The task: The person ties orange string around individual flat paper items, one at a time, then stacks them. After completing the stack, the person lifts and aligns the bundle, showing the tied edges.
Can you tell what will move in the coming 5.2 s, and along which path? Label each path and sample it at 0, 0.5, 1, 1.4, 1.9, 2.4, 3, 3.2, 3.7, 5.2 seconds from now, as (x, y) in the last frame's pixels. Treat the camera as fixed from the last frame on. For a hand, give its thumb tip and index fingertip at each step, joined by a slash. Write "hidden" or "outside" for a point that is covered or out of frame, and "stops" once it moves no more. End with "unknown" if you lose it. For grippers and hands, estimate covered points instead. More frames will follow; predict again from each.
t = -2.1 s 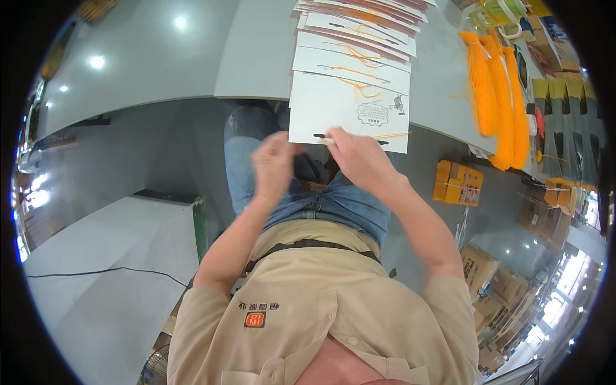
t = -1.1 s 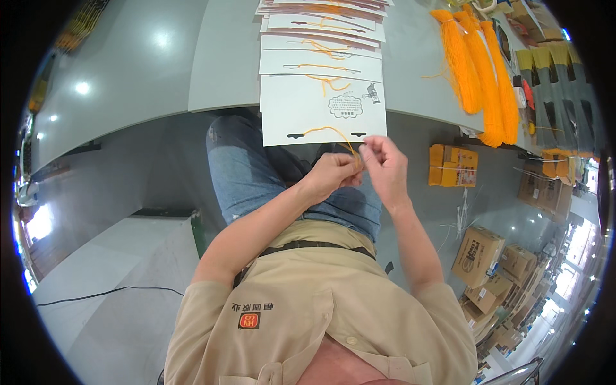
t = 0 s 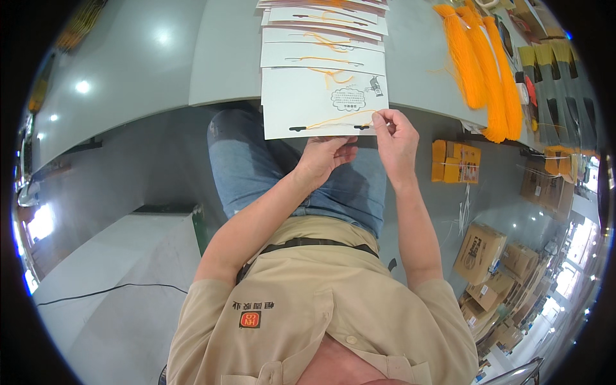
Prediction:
white printed paper bag: (325, 102) (325, 102) (325, 102) (325, 102) (330, 97) (323, 54) stops
white printed paper bag: hidden hidden hidden hidden hidden (337, 87) (331, 98) (327, 102) stops
orange string: (337, 118) (330, 128) (329, 128) (329, 128) (333, 115) (325, 64) stops
orange string: hidden hidden hidden hidden hidden hidden (436, 90) (388, 119) (369, 124) (359, 129)
left hand: (346, 131)/(352, 133) (336, 163)/(339, 172) (323, 139)/(325, 148) (326, 144)/(327, 154) (315, 118)/(324, 109) (318, 72)/(319, 64) (319, 129)/(315, 123) (349, 179)/(348, 169) (309, 139)/(317, 135) (278, 139)/(288, 138)
right hand: (375, 117)/(376, 118) (344, 167)/(347, 166) (333, 161)/(334, 157) (334, 155)/(340, 153) (349, 128)/(354, 117) (393, 93)/(397, 90) (409, 79)/(409, 79) (331, 112)/(330, 108) (308, 125)/(309, 121) (317, 142)/(318, 136)

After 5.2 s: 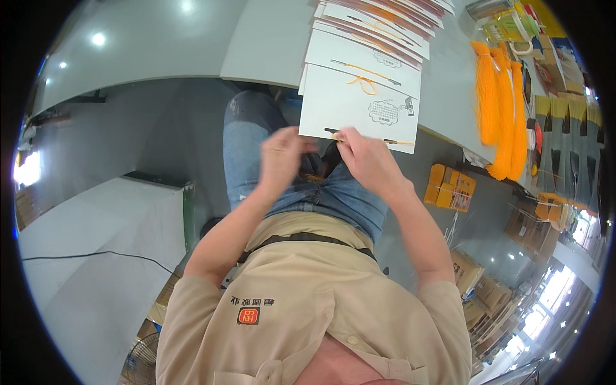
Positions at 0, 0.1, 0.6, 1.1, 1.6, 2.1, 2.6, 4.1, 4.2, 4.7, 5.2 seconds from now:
white printed paper bag: (359, 107) (359, 107) (359, 107) (359, 107) (359, 107) (359, 107) (359, 107) (361, 105) (361, 102) (368, 61) (368, 61)
orange string: (383, 141) (336, 140) (356, 126) (356, 136) (359, 136) (362, 135) (357, 134) (363, 122) (364, 120) (369, 72) (369, 72)
left hand: (302, 132)/(311, 134) (248, 125)/(259, 127) (375, 165)/(377, 175) (365, 178)/(363, 186) (351, 147)/(348, 158) (354, 147)/(355, 152) (338, 148)/(337, 157) (345, 119)/(345, 100) (350, 106)/(342, 78) (355, 120)/(358, 93) (350, 93)/(348, 84)
right hand: (341, 145)/(343, 139) (356, 168)/(358, 164) (398, 123)/(400, 121) (368, 171)/(370, 167) (350, 169)/(350, 168) (352, 169)/(360, 172) (410, 343)/(411, 335) (361, 140)/(378, 118) (364, 133)/(384, 104) (466, 121)/(471, 123) (449, 117)/(449, 114)

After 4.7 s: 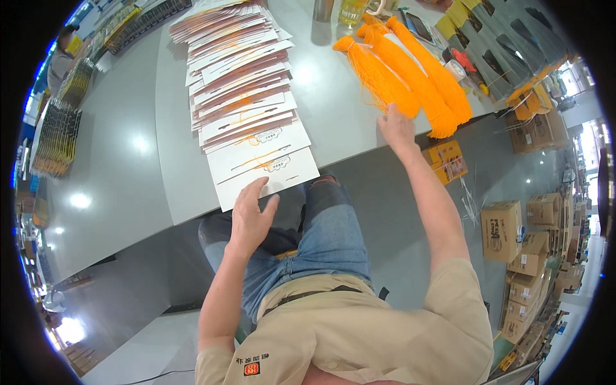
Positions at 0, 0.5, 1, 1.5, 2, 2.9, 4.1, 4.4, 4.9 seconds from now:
white printed paper bag: (269, 180) (268, 171) (270, 190) (270, 190) (270, 190) (270, 190) (270, 190) (269, 183) (253, 150)
orange string: hidden (351, 112) (334, 137) (301, 192) (278, 222) (283, 208) (280, 208) (275, 200) (256, 158)
left hand: (274, 200)/(264, 179) (256, 185)/(251, 179) (305, 246)/(301, 239) (255, 230)/(253, 218) (233, 236)/(238, 233) (301, 236)/(306, 241) (274, 220)/(277, 223) (258, 201)/(261, 188) (271, 190)/(263, 175)
right hand: (380, 116)/(387, 113) (358, 128)/(358, 125) (304, 154)/(308, 152) (261, 208)/(261, 203) (304, 219)/(306, 217) (301, 234)/(304, 232) (303, 226)/(310, 222) (297, 199)/(292, 176) (332, 128)/(333, 122)

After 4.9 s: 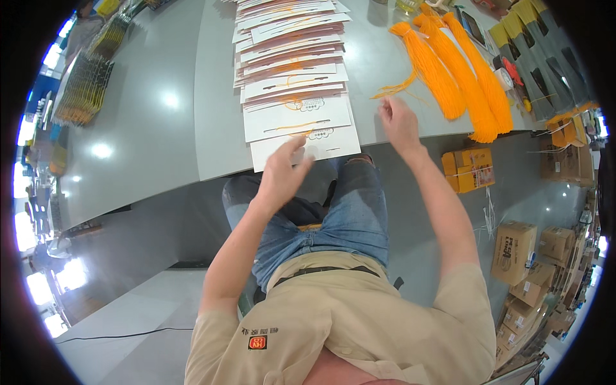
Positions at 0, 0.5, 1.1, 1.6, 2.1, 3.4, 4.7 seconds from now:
white printed paper bag: (308, 147) (309, 135) (310, 158) stops
orange string: (395, 92) (389, 103) (325, 160) (322, 164) (322, 160) (321, 180) (317, 179)
left hand: (309, 160)/(303, 143) (285, 156)/(284, 156) (293, 201)/(298, 194) (262, 197)/(267, 193) (296, 192)/(301, 183) (349, 208)/(352, 213) (297, 190)/(302, 187)
right hand: (379, 109)/(380, 104) (374, 134)/(376, 133) (300, 178)/(301, 174) (304, 186)/(306, 181) (297, 179)/(298, 174) (348, 198)/(350, 193) (329, 200)/(335, 196)

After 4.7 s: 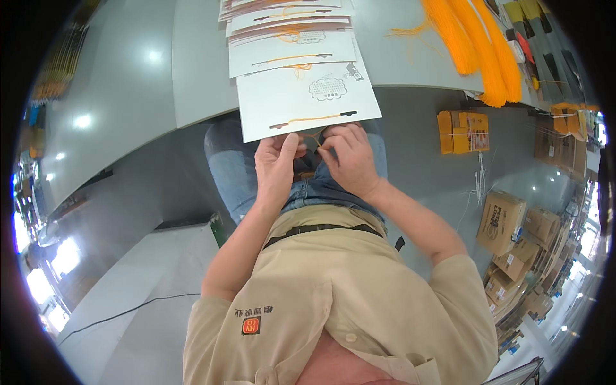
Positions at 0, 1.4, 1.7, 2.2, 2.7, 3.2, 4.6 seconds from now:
orange string: (314, 119) (299, 63) stops
orange string: hidden (384, 100) (345, 112) (300, 139) (316, 111) (318, 127) (315, 114)
left hand: (290, 132)/(295, 129) (334, 172)/(331, 159) (281, 149)/(281, 135) (220, 155)/(228, 152) (336, 130)/(343, 126) (346, 152)/(350, 158) (355, 152)/(359, 159)
right hand: (327, 144)/(333, 140) (318, 107)/(317, 102) (297, 122)/(298, 118) (332, 150)/(334, 148) (345, 95)/(346, 90) (360, 134)/(361, 134) (353, 132)/(353, 125)

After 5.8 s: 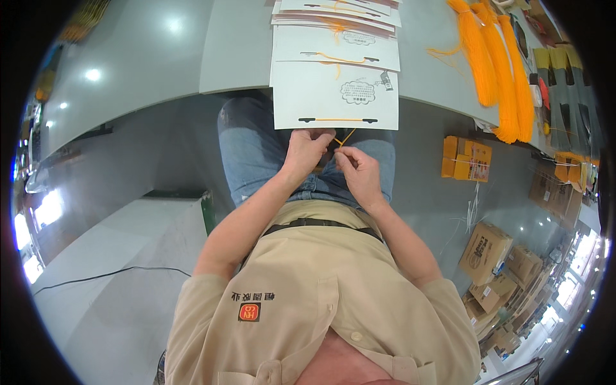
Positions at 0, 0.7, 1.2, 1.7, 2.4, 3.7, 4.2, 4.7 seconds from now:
white printed paper bag: (336, 95) (336, 95) (336, 95) (336, 95) (336, 95) (330, 32) (333, 43) (333, 43)
white printed paper bag: hidden hidden hidden hidden hidden (338, 70) (344, 74) (336, 90)
orange string: (338, 120) (338, 119) (337, 118) (336, 119) (337, 119) (337, 25) (335, 51) (335, 51)
orange string: hidden hidden hidden hidden hidden hidden (443, 67) (383, 115)
left hand: (335, 132)/(335, 138) (312, 129)/(314, 130) (324, 135)/(325, 140) (324, 149)/(323, 154) (331, 131)/(332, 136) (328, 30)/(330, 23) (322, 65)/(321, 52) (346, 164)/(347, 155)
right hand: (338, 150)/(336, 147) (360, 141)/(366, 139) (346, 144)/(344, 143) (342, 138)/(343, 139) (340, 151)/(341, 146) (353, 119)/(363, 86) (424, 83)/(427, 82) (331, 110)/(331, 107)

